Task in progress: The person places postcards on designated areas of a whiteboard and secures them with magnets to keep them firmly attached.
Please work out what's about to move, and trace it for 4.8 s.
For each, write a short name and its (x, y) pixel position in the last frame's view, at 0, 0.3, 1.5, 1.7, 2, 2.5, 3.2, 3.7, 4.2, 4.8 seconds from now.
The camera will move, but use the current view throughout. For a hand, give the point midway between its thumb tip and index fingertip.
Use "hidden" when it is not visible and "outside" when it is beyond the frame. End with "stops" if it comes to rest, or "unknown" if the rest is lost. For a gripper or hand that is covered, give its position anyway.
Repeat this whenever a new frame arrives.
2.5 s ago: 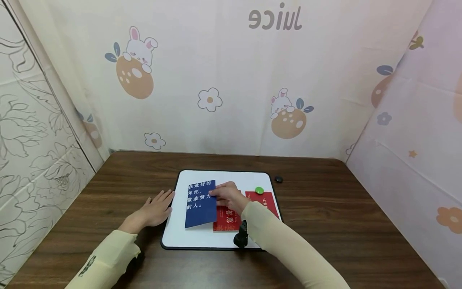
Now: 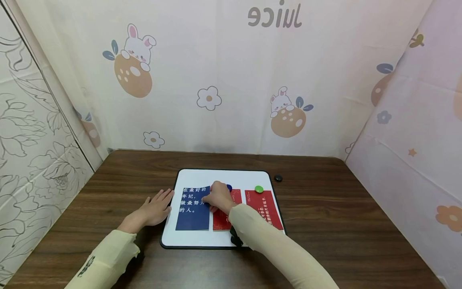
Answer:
right hand: (212, 198) (212, 197) (214, 190) (213, 190) (213, 191) (222, 190) (242, 177) (258, 171) (273, 168) (285, 171)

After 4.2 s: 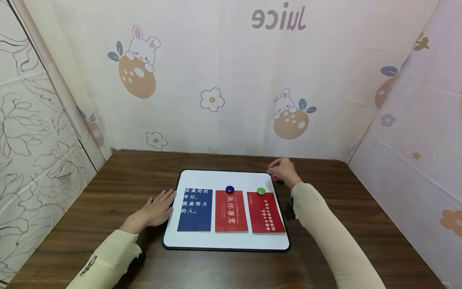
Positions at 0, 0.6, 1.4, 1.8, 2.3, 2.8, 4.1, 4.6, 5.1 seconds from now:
black round magnet: (281, 180) (281, 180) (279, 179) (279, 179) (279, 179) (276, 178) (255, 176) (245, 174) (238, 174)
right hand: (276, 170) (288, 173) (288, 179) (288, 179) (287, 179) (285, 177) (264, 174) (254, 172) (246, 173)

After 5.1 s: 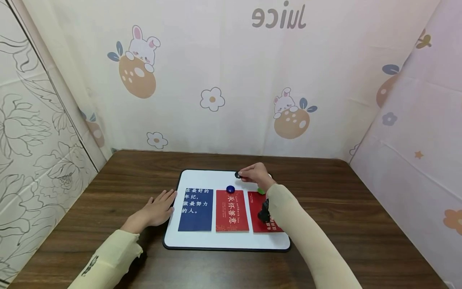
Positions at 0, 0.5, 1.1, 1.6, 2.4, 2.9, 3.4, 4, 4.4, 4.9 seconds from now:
black round magnet: (238, 174) (227, 178) (217, 178) (211, 181) (203, 185) (200, 187) stops
right hand: (247, 173) (235, 175) (226, 176) (219, 179) (211, 182) (208, 184) stops

